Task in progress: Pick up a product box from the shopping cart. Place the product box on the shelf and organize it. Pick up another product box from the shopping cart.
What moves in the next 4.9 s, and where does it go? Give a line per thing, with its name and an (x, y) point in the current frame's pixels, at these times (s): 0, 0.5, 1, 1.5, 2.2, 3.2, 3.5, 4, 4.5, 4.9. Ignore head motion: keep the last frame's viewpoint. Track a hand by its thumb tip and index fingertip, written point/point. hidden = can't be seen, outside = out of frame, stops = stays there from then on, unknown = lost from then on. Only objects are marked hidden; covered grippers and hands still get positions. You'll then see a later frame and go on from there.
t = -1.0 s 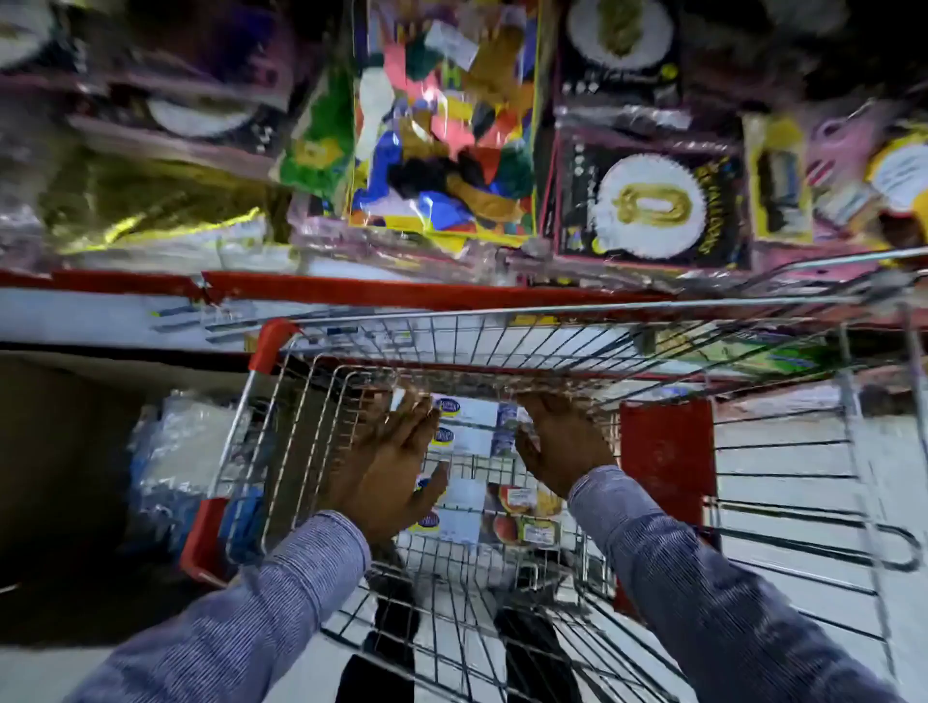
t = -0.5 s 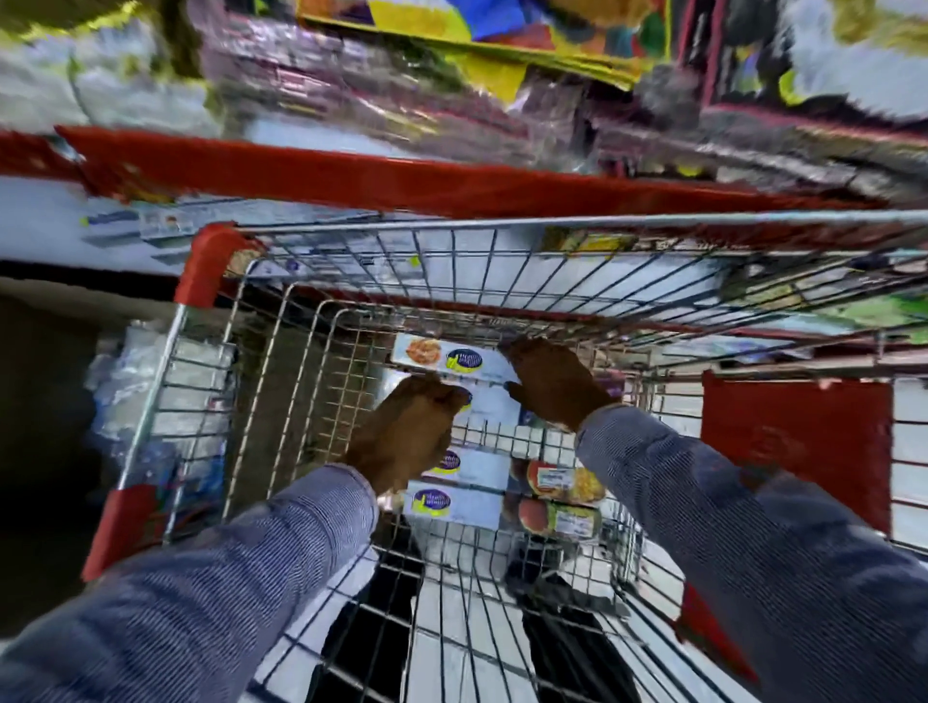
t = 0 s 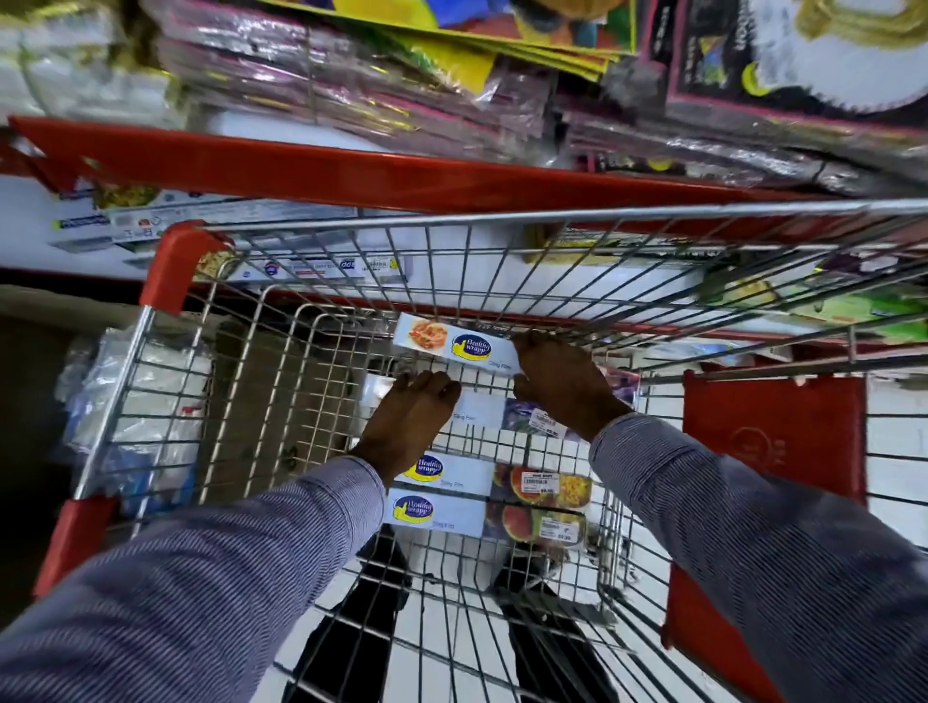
light blue cling film box: (510, 357) (520, 286) hidden hidden hidden hidden hidden hidden hidden hidden
light blue cling film box: (478, 409) (491, 439) hidden hidden hidden hidden hidden hidden hidden hidden
left hand: (411, 426)/(439, 399) (397, 460)/(449, 377) unknown
right hand: (520, 377)/(520, 335) (550, 311)/(542, 232) unknown

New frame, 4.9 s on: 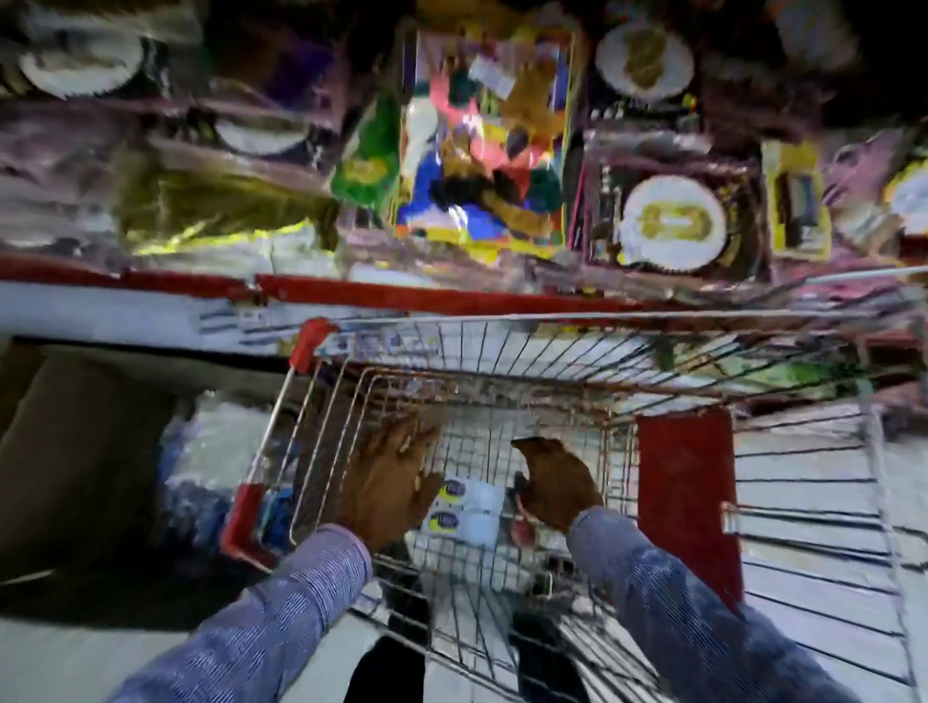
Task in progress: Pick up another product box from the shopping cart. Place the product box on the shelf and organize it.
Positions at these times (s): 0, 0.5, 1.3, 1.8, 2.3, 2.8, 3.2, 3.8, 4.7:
light blue cling film box: (478, 496) (479, 499) (499, 429) (566, 54) hidden outside outside outside outside
light blue cling film box: (474, 526) (469, 528) (480, 517) (561, 308) hidden outside outside outside outside
left hand: (439, 473)/(436, 429) (449, 523)/(450, 518) (458, 525)/(470, 492) (493, 388)/(519, 252) unknown
right hand: (519, 477)/(517, 437) (494, 509)/(496, 481) (515, 455)/(512, 415) (632, 128)/(626, 79) unknown

